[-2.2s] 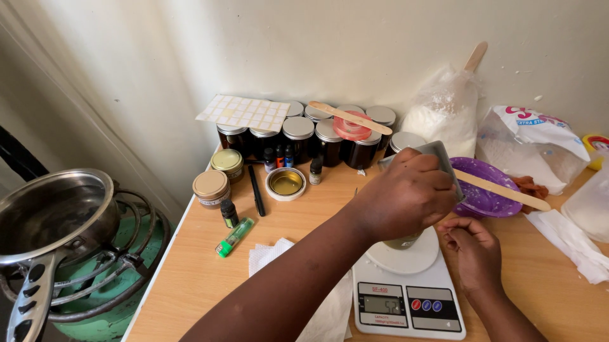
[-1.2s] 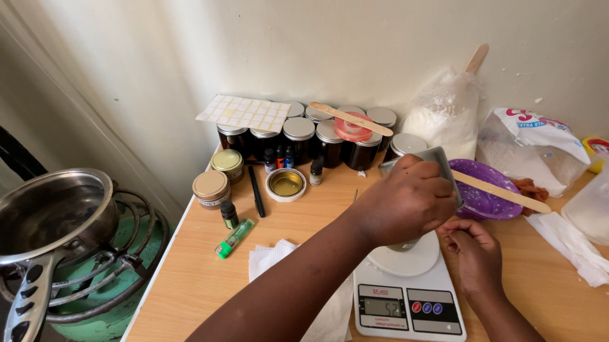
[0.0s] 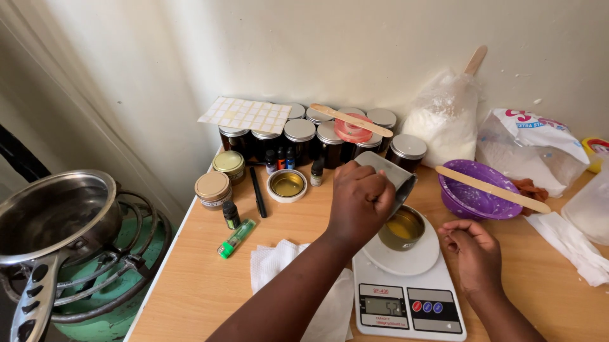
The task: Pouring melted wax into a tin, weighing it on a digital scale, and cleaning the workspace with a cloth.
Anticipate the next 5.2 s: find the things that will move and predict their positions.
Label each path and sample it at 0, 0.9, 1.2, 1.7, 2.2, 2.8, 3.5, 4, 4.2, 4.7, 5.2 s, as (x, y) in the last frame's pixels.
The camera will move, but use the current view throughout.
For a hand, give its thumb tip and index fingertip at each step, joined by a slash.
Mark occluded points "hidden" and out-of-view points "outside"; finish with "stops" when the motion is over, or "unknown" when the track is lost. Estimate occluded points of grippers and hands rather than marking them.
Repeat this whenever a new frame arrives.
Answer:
stainless steel mug: (392, 179) (418, 171) (405, 173) (386, 180) (324, 192) (242, 239) (252, 261) (257, 264) (266, 286) (362, 240) (511, 243)
left hand: (384, 176)/(372, 201) (430, 187)/(411, 208) (399, 174)/(385, 199) (349, 167)/(340, 184) (296, 184)/(288, 186) (206, 224)/(184, 247) (217, 246)/(196, 269) (222, 244)/(197, 265) (242, 246)/(213, 272) (231, 246)/(243, 254) (248, 249)/(255, 267)
right hand: (452, 231)/(448, 227) (451, 231)/(446, 227) (451, 232)/(447, 227) (452, 231)/(447, 227) (453, 232)/(449, 227) (403, 236)/(401, 225) (398, 267)/(444, 241) (336, 282)/(367, 229) outside/(266, 248) (349, 280)/(390, 198) (496, 245)/(551, 205)

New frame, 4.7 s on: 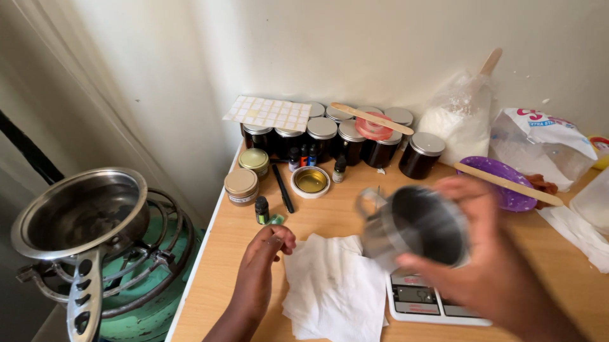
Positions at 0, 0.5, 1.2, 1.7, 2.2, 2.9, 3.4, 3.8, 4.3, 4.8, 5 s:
stainless steel mug: (414, 230) (541, 233) (547, 249) (542, 247) stops
gold tin lid: (310, 181) (310, 181) (310, 181) (310, 181) (310, 181) (305, 179) (299, 196) (303, 240) (296, 235) (307, 246) (320, 265)
white paper towel: (335, 288) (335, 288) (335, 288) (323, 286) (280, 282) (273, 286) (305, 297) (305, 297) (306, 299) (327, 294) (319, 305)
black digital probe thermometer: (373, 240) (373, 240) (373, 240) (373, 240) (349, 235) stops
left hand: (279, 239)/(290, 246) (292, 242)/(300, 259) (315, 260)/(320, 260) (332, 331)/(345, 288) (350, 316)/(338, 253) (340, 281)/(330, 234) (295, 229)/(303, 218) (281, 227)/(302, 214) (276, 227)/(295, 210) (291, 233)/(313, 227) (314, 256)/(334, 242)
right hand: (407, 266)/(444, 191) (528, 235)/(578, 197) (531, 247)/(578, 199) (427, 258)/(424, 237) (356, 222)/(355, 220) (317, 189)/(315, 194) (317, 211)/(316, 209) (329, 261)/(326, 247) (323, 291)/(336, 275) (360, 249)/(363, 250) (337, 263)/(338, 261)

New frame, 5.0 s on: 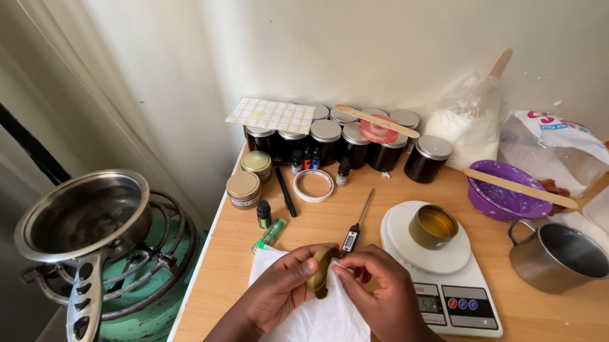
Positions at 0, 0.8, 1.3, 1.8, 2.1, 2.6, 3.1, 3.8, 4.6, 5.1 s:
gold tin lid: (321, 272) (288, 246) (263, 253) (299, 246) (356, 231) (482, 183) (443, 219) (442, 220) (426, 219) hidden
white paper towel: (319, 314) (303, 300) (319, 283) (294, 287) stops
left hand: (315, 262)/(335, 247) (265, 234)/(299, 222) (226, 244)/(284, 222) (275, 226)/(308, 224) (332, 213)/(366, 215) (386, 234)/(389, 233) (386, 242)/(389, 248) (385, 243)/(391, 250) stops
right hand: (338, 269)/(339, 268) (319, 318)/(320, 299) (291, 325)/(277, 308) (328, 284)/(333, 243) (366, 262)/(379, 205) (488, 201)/(477, 156) (449, 238)/(426, 198) (444, 241)/(423, 207) (397, 221)/(407, 193) (395, 225)/(406, 197)

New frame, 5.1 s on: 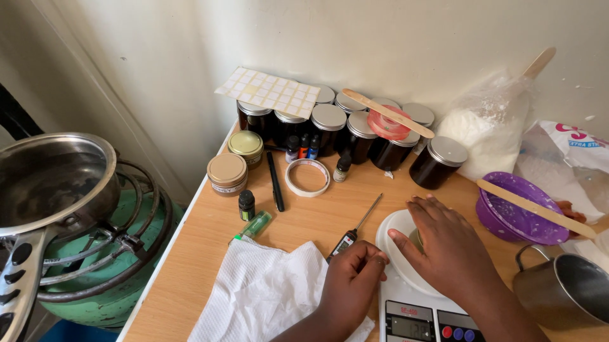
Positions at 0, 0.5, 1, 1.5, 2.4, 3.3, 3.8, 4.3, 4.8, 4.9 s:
black digital probe thermometer: (344, 242) (344, 242) (344, 242) (344, 242) (344, 242) (344, 242) (357, 227) (356, 251) stops
black pen: (275, 181) (275, 181) (275, 181) (275, 181) (275, 181) (286, 200) (342, 217) (371, 202) stops
white tape roll: (307, 178) (307, 178) (307, 178) (307, 178) (307, 178) (307, 178) (307, 178) (307, 178) (327, 177) (329, 178)
small clear bottle with black cap: (342, 167) (342, 167) (342, 167) (342, 167) (342, 167) (342, 167) (342, 167) (342, 167) (355, 168) (360, 168)
left hand: (382, 255)/(383, 269) (380, 255)/(384, 267) (381, 254)/(384, 268) (383, 256)/(385, 269) (393, 241)/(401, 262) (316, 240)/(317, 229) (343, 267)/(344, 250) (343, 213)/(346, 197) (345, 218)/(340, 196) (347, 220)/(338, 190)
right hand: (392, 236)/(409, 204) (392, 234)/(408, 207) (396, 232)/(408, 206) (403, 227)/(407, 207) (402, 228)/(407, 211) (399, 229)/(408, 212) (396, 229)/(408, 216) (397, 230)/(409, 217) (398, 230)/(408, 212) (397, 230)/(408, 211)

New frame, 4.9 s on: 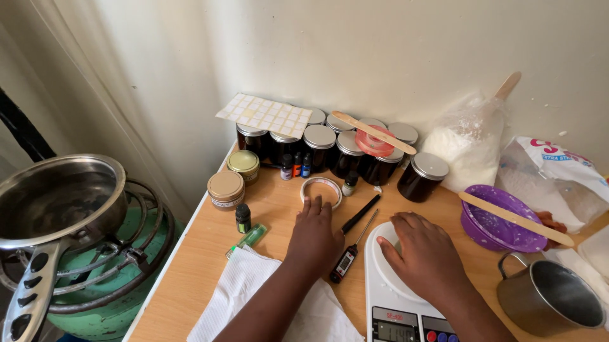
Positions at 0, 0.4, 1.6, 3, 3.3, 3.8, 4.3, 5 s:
gold tin lid: hidden hidden (408, 242) (421, 247) (419, 248) (419, 248) (422, 247) (426, 248)
left hand: (337, 232)/(329, 204) (301, 242)/(302, 222) (222, 210)/(219, 247) (408, 330)/(377, 277) (407, 333)/(377, 277) (407, 333)/(378, 278) (383, 309)/(364, 264) (304, 302)/(306, 275)
right hand: (381, 240)/(392, 222) (381, 240)/(391, 221) (381, 242)/(386, 217) (415, 281)/(418, 238) (411, 283)/(416, 237) (409, 284)/(416, 236) (418, 281)/(420, 235) (414, 272)/(415, 226)

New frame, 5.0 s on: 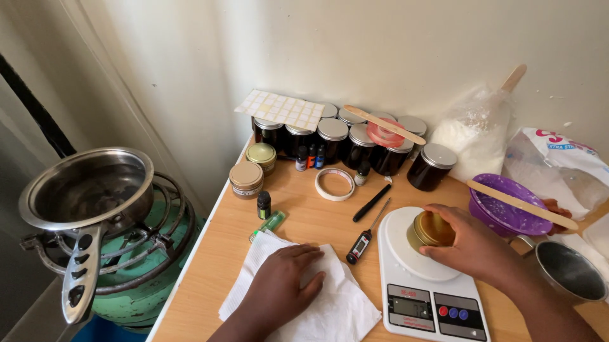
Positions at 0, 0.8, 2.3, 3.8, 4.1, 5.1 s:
gold tin of melted wax: (427, 234) (427, 234) (426, 236) (428, 237) (426, 235) (364, 199)
gold tin lid: (435, 229) (433, 228) (434, 229) (435, 231) (433, 229) (369, 193)
left hand: (323, 277)/(323, 253) (325, 276)/(326, 257) (324, 276)/(324, 260) (323, 276)/(324, 260) (324, 276)/(324, 260) (319, 258)/(321, 252)
right hand: (424, 250)/(424, 209) (424, 251)/(422, 209) (440, 245)/(422, 199) (445, 252)/(406, 229) (442, 249)/(406, 226) (378, 211)/(347, 192)

